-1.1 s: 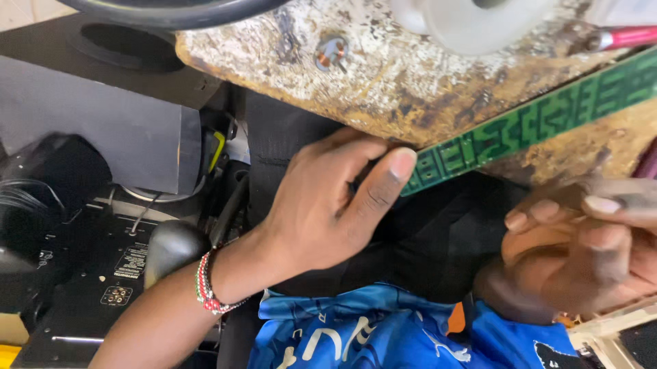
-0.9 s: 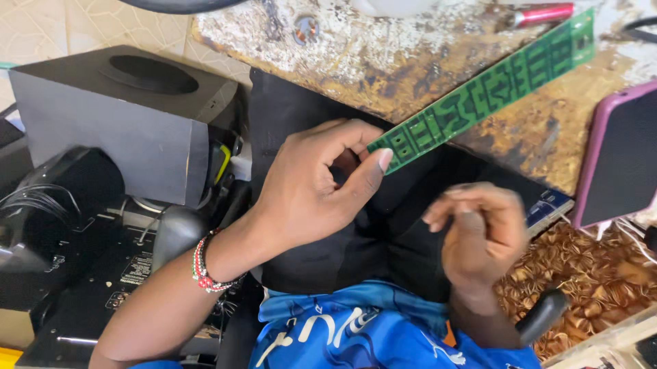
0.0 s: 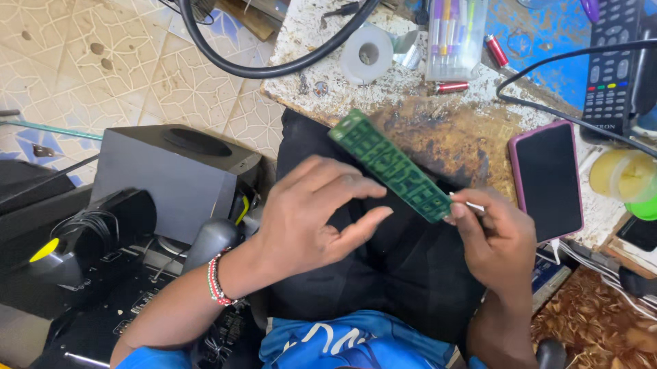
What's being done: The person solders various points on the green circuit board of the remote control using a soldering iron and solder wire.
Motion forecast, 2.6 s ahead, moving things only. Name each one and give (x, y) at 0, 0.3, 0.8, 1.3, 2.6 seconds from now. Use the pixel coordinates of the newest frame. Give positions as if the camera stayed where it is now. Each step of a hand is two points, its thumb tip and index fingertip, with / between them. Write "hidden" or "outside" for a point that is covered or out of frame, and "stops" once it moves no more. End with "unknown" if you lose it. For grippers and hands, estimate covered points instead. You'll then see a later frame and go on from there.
green circuit board: (390, 166) (374, 141) (371, 115) (387, 116) (391, 111)
thin metal tool: (472, 206) (471, 152) (455, 149) (426, 169) (452, 156)
left hand: (391, 207)/(381, 191) (364, 163)/(377, 117) (371, 121)/(369, 110) (373, 122)/(381, 119) (360, 117)/(390, 115)
right hand: (457, 205)/(452, 199) (442, 138)/(439, 139) (439, 160)/(444, 153) (426, 164)/(430, 172) (447, 161)/(442, 162)

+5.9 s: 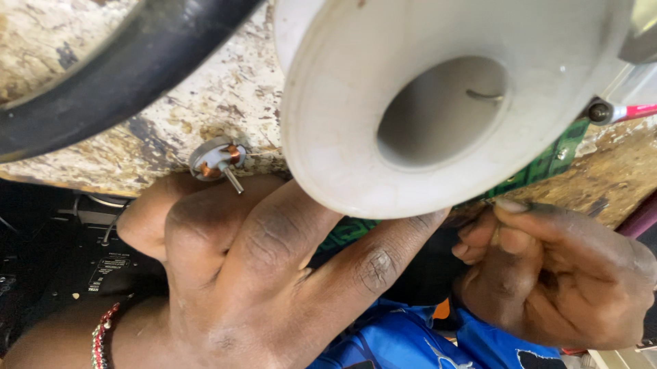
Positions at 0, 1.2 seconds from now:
thin metal tool: (499, 223) (562, 239)
right hand: (523, 217)/(519, 200) (535, 268)/(562, 230)

